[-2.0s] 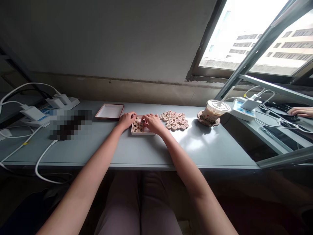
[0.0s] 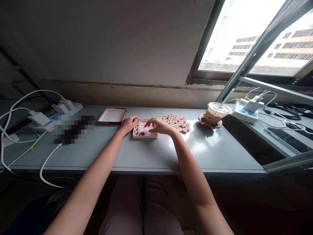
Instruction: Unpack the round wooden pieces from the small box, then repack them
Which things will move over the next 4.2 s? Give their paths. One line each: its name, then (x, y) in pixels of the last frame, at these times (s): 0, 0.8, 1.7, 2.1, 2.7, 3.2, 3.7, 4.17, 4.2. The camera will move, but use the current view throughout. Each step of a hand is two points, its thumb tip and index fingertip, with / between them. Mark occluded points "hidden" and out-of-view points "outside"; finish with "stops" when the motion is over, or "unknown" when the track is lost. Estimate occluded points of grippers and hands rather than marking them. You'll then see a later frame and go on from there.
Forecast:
round wooden chess piece: (142, 134) (163, 128) hidden hidden hidden hidden hidden hidden hidden
round wooden chess piece: hidden (138, 124) (139, 122) (142, 123) (158, 119) (159, 121) hidden hidden hidden
round wooden chess piece: hidden hidden hidden hidden (135, 128) (135, 128) (137, 125) (146, 121) (149, 120)
right hand: (151, 131)/(146, 128) (164, 130)/(162, 126) (141, 124)/(139, 122) (140, 126)/(140, 122) (157, 120)/(158, 118) (161, 120)/(158, 120) (139, 127)/(137, 123) (145, 122)/(147, 120) (148, 120)/(149, 118)

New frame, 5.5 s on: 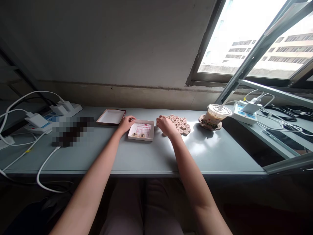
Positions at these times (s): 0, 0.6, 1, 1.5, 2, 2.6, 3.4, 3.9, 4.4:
round wooden chess piece: (142, 135) (142, 135) (142, 135) (140, 134) (141, 134) (162, 128) (162, 127) hidden hidden
round wooden chess piece: (135, 134) (135, 134) (135, 134) (135, 134) (135, 134) (135, 134) (135, 134) (135, 134) (149, 125)
right hand: (160, 124)/(158, 126) (158, 129)/(158, 127) (163, 136)/(160, 129) (143, 134)/(140, 130) (145, 136)/(138, 136) (163, 132)/(160, 130) (161, 129)/(160, 128) (143, 133)/(139, 128) (150, 127)/(148, 126)

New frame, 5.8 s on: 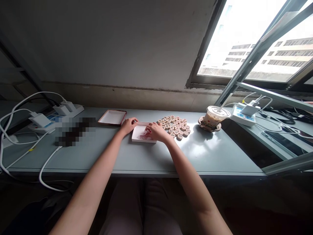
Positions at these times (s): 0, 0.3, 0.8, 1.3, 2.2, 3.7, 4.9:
folded paper with red grid: (145, 135) (151, 127) (166, 149) (154, 143) (143, 132) (143, 132) (148, 138)
left hand: (138, 123)/(138, 123) (136, 122)/(137, 122) (134, 116)/(136, 118) (135, 115)/(138, 114) (142, 125)/(142, 125) (143, 126)/(143, 125) (136, 121)/(135, 119)
right hand: (147, 133)/(146, 131) (154, 123)/(154, 124) (172, 141)/(174, 138) (161, 135)/(163, 136) (149, 123)/(148, 125) (147, 126)/(145, 124) (151, 121)/(149, 119)

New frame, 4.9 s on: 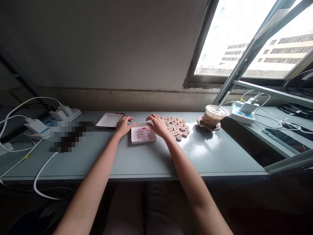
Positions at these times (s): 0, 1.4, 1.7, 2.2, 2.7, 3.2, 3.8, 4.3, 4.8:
round wooden chess piece: hidden (161, 127) (161, 126) (147, 130) (145, 130) (146, 130) (144, 130) (142, 129) (142, 129)
round wooden chess piece: hidden hidden hidden hidden hidden (164, 123) (154, 124) (151, 129) (146, 129)
left hand: (134, 123)/(133, 121) (143, 131)/(140, 130) (142, 130)/(140, 129) (143, 130)/(140, 129) (142, 127)/(141, 128) (144, 128)/(143, 128) (143, 128)/(142, 127) (143, 128)/(141, 127) (141, 126)/(140, 127)
right hand: (149, 122)/(148, 121) (162, 132)/(159, 128) (163, 129)/(161, 127) (147, 131)/(147, 129) (146, 130)/(147, 130) (163, 125)/(164, 124) (154, 125)/(155, 124) (152, 129)/(153, 129) (163, 121)/(163, 120)

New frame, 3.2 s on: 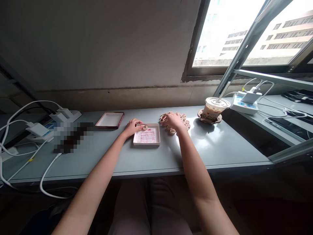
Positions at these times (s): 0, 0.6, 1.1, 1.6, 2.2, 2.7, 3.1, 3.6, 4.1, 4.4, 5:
round wooden chess piece: (164, 119) (153, 121) (150, 125) (146, 126) stops
round wooden chess piece: hidden hidden hidden (163, 117) (160, 121) (151, 120) (151, 124) stops
round wooden chess piece: hidden hidden hidden hidden hidden hidden hidden hidden (163, 127) (147, 122) (137, 131)
left hand: (144, 126)/(143, 125) (143, 125)/(142, 125) (143, 125)/(142, 125) (141, 124)/(140, 125) (137, 123)/(136, 124) (137, 123)/(137, 124) (138, 123)/(138, 124) (136, 121)/(136, 123) (136, 123)/(135, 124) (138, 121)/(135, 127) (140, 130)/(139, 125)
right hand: (163, 122)/(164, 120) (153, 122)/(155, 121) (152, 126)/(153, 126) (163, 117)/(163, 116) (162, 121)/(161, 121) (153, 120)/(153, 120) (151, 125)/(150, 121) (156, 120)/(154, 122) (164, 129)/(164, 126) (148, 123)/(147, 122) (159, 119)/(158, 117)

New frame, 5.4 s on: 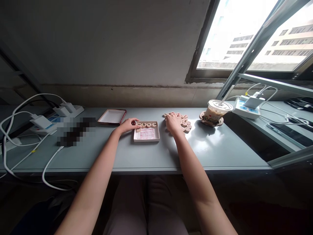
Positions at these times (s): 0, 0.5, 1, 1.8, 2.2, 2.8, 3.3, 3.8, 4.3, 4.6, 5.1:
round wooden chess piece: (166, 117) (144, 126) (143, 130) hidden hidden hidden hidden (144, 129) (144, 129) hidden hidden
round wooden chess piece: hidden hidden (170, 124) (149, 128) (148, 130) (149, 129) (149, 129) (149, 129) (149, 129) hidden hidden
round wooden chess piece: hidden hidden hidden hidden hidden (169, 129) (155, 128) (154, 128) (154, 128) hidden hidden
round wooden chess piece: hidden hidden hidden hidden hidden hidden hidden (173, 134) (151, 129) (140, 130) (140, 132)
left hand: (141, 127)/(140, 123) (142, 122)/(142, 123) (146, 128)/(145, 122) (145, 127)/(145, 121) (149, 127)/(146, 123) (148, 127)/(145, 123) (147, 127)/(145, 123) (146, 123)/(145, 121) (144, 120)/(144, 122) stops
right hand: (169, 121)/(166, 121) (145, 129)/(142, 125) (169, 124)/(171, 122) (150, 130)/(149, 127) (157, 126)/(157, 125) (169, 130)/(169, 128) (156, 132)/(155, 128) (169, 133)/(168, 127) (150, 132)/(150, 128) (140, 133)/(138, 129) (142, 133)/(142, 135)

